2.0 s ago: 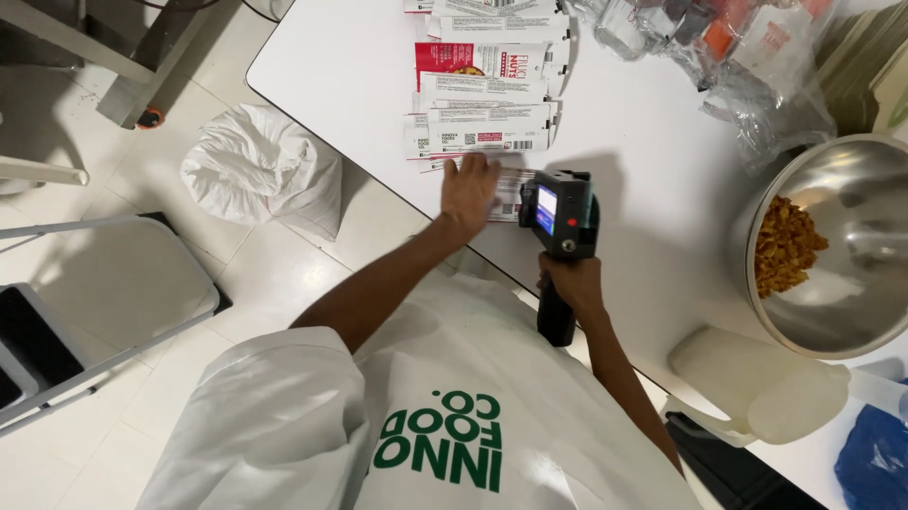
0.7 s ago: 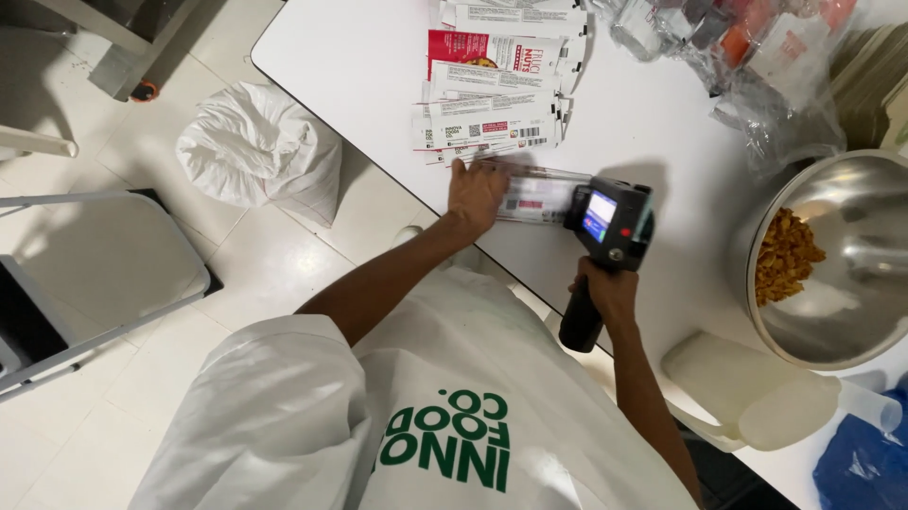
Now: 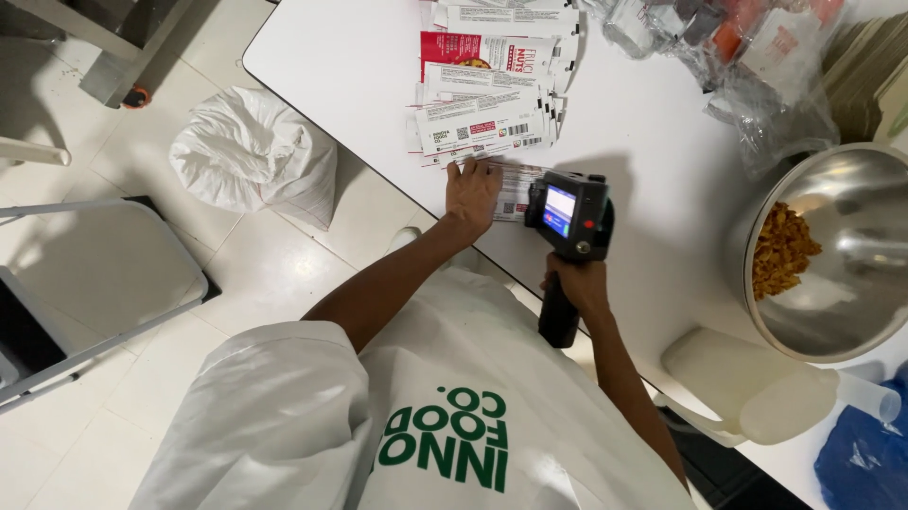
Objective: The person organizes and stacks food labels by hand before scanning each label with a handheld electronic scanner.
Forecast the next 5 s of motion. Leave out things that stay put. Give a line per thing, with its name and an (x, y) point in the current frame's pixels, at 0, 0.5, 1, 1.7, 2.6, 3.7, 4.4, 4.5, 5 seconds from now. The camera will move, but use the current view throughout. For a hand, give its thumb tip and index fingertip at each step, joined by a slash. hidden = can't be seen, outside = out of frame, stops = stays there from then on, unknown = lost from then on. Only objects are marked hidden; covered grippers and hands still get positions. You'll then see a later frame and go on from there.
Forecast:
black handheld scanner: (572, 232) (576, 232) (560, 230) (564, 232) (571, 229) (568, 226) (569, 227) (594, 227) (588, 229)
white and red food label: (514, 193) (493, 130) (488, 126) (488, 126) hidden hidden hidden hidden hidden
white and red food label: hidden (509, 192) (506, 191) (507, 192) (501, 132) hidden hidden hidden hidden
white and red food label: hidden hidden hidden hidden hidden hidden (514, 194) (522, 193) (501, 139)
left hand: (484, 195)/(495, 180) (484, 187)/(486, 154) (482, 192)/(491, 176) (484, 199)/(492, 178) (492, 193)/(491, 163) (495, 190)/(493, 160) (482, 194)/(492, 179) (490, 193)/(496, 180) (484, 200)/(496, 188)
right hand: (543, 261)/(546, 268) (547, 261)/(551, 263) (532, 260)/(538, 261) (536, 259)/(537, 263) (543, 263)/(546, 266) (541, 258)/(547, 263) (547, 259)/(548, 265) (566, 260)/(569, 265) (562, 262)/(564, 264)

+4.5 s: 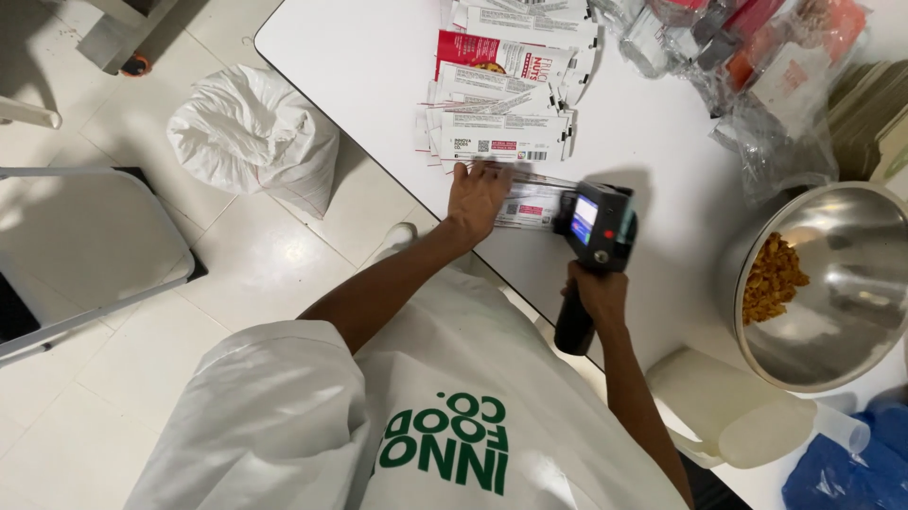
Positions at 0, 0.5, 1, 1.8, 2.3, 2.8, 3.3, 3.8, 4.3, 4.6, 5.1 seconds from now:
black handheld scanner: (597, 241) (591, 242) (582, 238) (624, 252) (620, 273) (569, 261) (592, 268) (606, 277) (607, 279) (568, 263) (563, 263)
white and red food label: (528, 200) (513, 144) hidden hidden hidden hidden hidden hidden hidden hidden hidden
white and red food label: hidden (524, 202) (505, 149) hidden hidden hidden hidden hidden hidden hidden hidden
white and red food label: hidden hidden hidden (528, 215) (538, 204) (519, 213) (544, 154) (520, 131) hidden hidden hidden
white and red food label: hidden hidden hidden hidden hidden hidden (528, 217) (543, 186) (522, 141) hidden hidden
white and red food label: hidden hidden hidden hidden hidden hidden hidden (526, 228) (545, 192) (519, 147) (519, 147)
white and red food label: hidden hidden hidden hidden hidden hidden hidden hidden (529, 230) (519, 216) (517, 216)
left hand: (496, 197)/(504, 184) (490, 203)/(503, 192) (498, 192)/(505, 183) (486, 183)/(500, 172) (521, 238)/(539, 177) (501, 216)/(506, 199) (505, 177)/(510, 158) (501, 174)/(506, 170) (495, 193)/(500, 184) (497, 217)/(505, 198) (492, 216)/(504, 198)
right hand: (567, 271)/(569, 276) (563, 272)/(564, 275) (556, 267)/(557, 273) (581, 278)/(589, 283) (578, 292)/(581, 298) (539, 286)/(541, 290) (556, 292)/(557, 297) (565, 297)/(568, 303) (568, 299)/(569, 304) (540, 287)/(541, 295) (536, 289)/(539, 293)

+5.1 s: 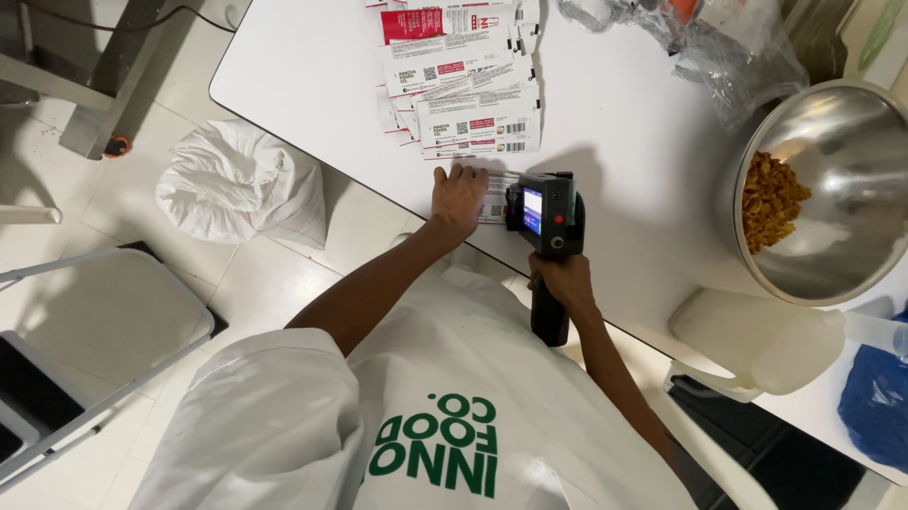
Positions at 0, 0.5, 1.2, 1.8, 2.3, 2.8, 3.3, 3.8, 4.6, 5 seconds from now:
black handheld scanner: (549, 232) (557, 231) (554, 228) (557, 227) (585, 228) (565, 225) (555, 225) (599, 238) (580, 215) (552, 229)
white and red food label: (497, 198) (481, 139) hidden hidden hidden hidden hidden hidden hidden hidden
white and red food label: hidden hidden hidden (503, 198) (516, 200) (478, 135) hidden hidden hidden hidden
white and red food label: hidden hidden hidden hidden hidden hidden hidden hidden (508, 199) (477, 144)
left hand: (473, 204)/(480, 184) (484, 195)/(485, 169) (476, 201)/(482, 183) (479, 208)/(484, 180) (479, 206)/(484, 195) (478, 194)/(483, 183) (481, 203)/(485, 177) (468, 177)/(469, 165) (468, 201)/(472, 193) (476, 199)/(481, 186)
right hand: (528, 264)/(533, 267) (533, 263)/(538, 268) (530, 262)/(536, 265) (532, 257)/(538, 261) (554, 260)/(560, 267) (544, 259)/(547, 260) (528, 257)/(535, 262) (565, 271)/(571, 272) (556, 252)/(563, 250) (527, 261)/(534, 264)

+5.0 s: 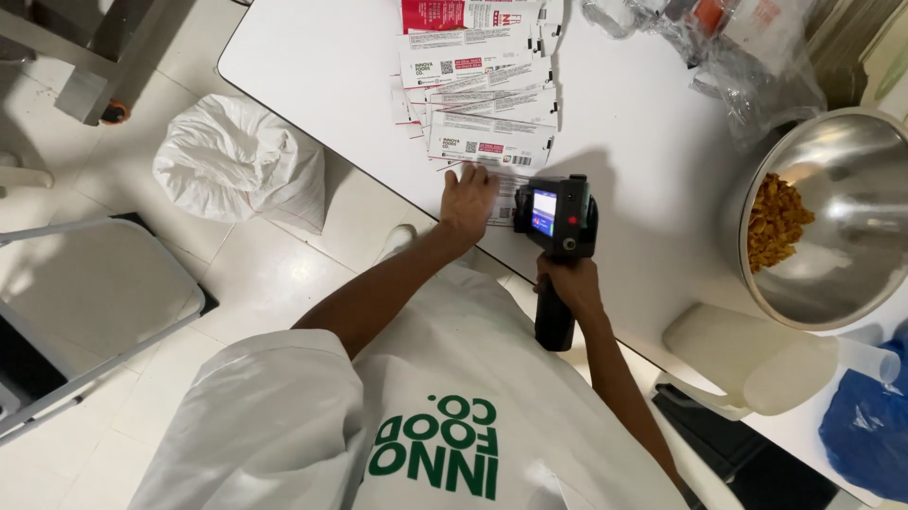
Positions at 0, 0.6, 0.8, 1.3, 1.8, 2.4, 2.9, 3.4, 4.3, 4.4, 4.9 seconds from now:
black handheld scanner: (560, 235) (562, 234) (603, 238) (581, 231) (565, 230) (570, 233) (612, 237) (596, 229) (557, 221) (559, 223) (564, 228)
white and red food label: hidden (505, 201) (527, 205) (489, 141) hidden hidden hidden hidden hidden hidden hidden
white and red food label: hidden hidden hidden hidden hidden (511, 202) (527, 173) (489, 132) hidden hidden hidden
left hand: (485, 198)/(492, 186) (485, 205)/(489, 183) (482, 202)/(491, 191) (487, 190)/(494, 178) (491, 210)/(497, 186) (495, 197)/(496, 176) (480, 181)/(483, 182) (484, 195)/(493, 179) (486, 198)/(490, 186) (487, 195)/(492, 181) (495, 210)/(498, 180)
right hand: (533, 266)/(539, 269) (535, 263)/(541, 267) (573, 272)/(579, 275) (552, 263)/(558, 267) (536, 264)/(544, 266) (544, 264)/(549, 266) (568, 269)/(579, 271) (566, 263)/(577, 260) (529, 259)/(536, 260) (533, 258)/(538, 260) (538, 263)/(545, 264)

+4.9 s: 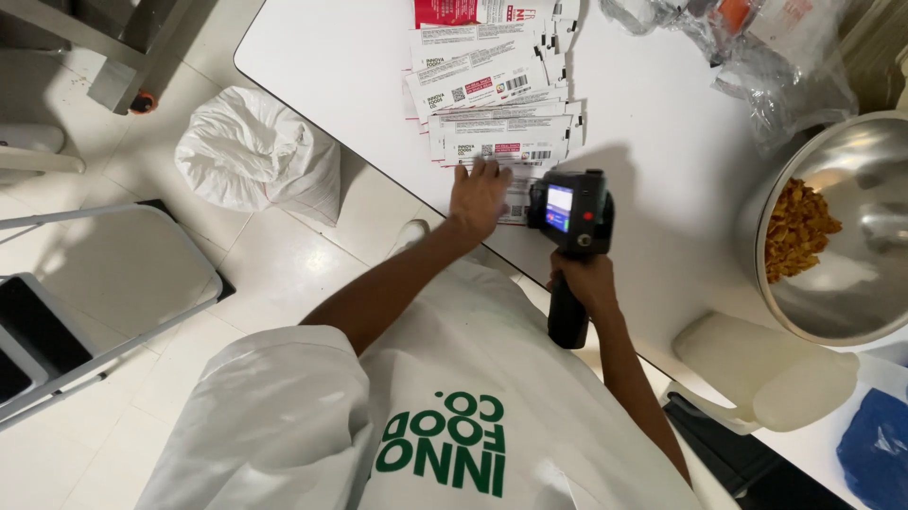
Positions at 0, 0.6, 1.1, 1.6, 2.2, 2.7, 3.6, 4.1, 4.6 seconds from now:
black handheld scanner: (573, 229) (589, 229) (571, 225) (621, 234) (633, 232) (585, 230) (603, 237) (595, 229) (648, 244)
white and red food label: hidden hidden (514, 200) (525, 161) (503, 143) hidden hidden hidden hidden
white and red food label: hidden hidden hidden (528, 209) (539, 201) (499, 153) hidden hidden hidden
left hand: (504, 210)/(508, 179) (491, 205)/(501, 189) (498, 202)/(501, 174) (471, 169)/(479, 153) (492, 206)/(500, 198) (494, 208)/(501, 194) (476, 174)/(482, 143) (490, 219)/(497, 202) (484, 215)/(495, 180)
right hand: (545, 264)/(553, 266) (562, 264)/(566, 264) (544, 260)/(551, 265) (585, 267)/(593, 268) (596, 269)/(605, 268) (564, 267)/(570, 267) (573, 276)/(581, 276) (576, 266)/(580, 265) (618, 284)/(604, 265)

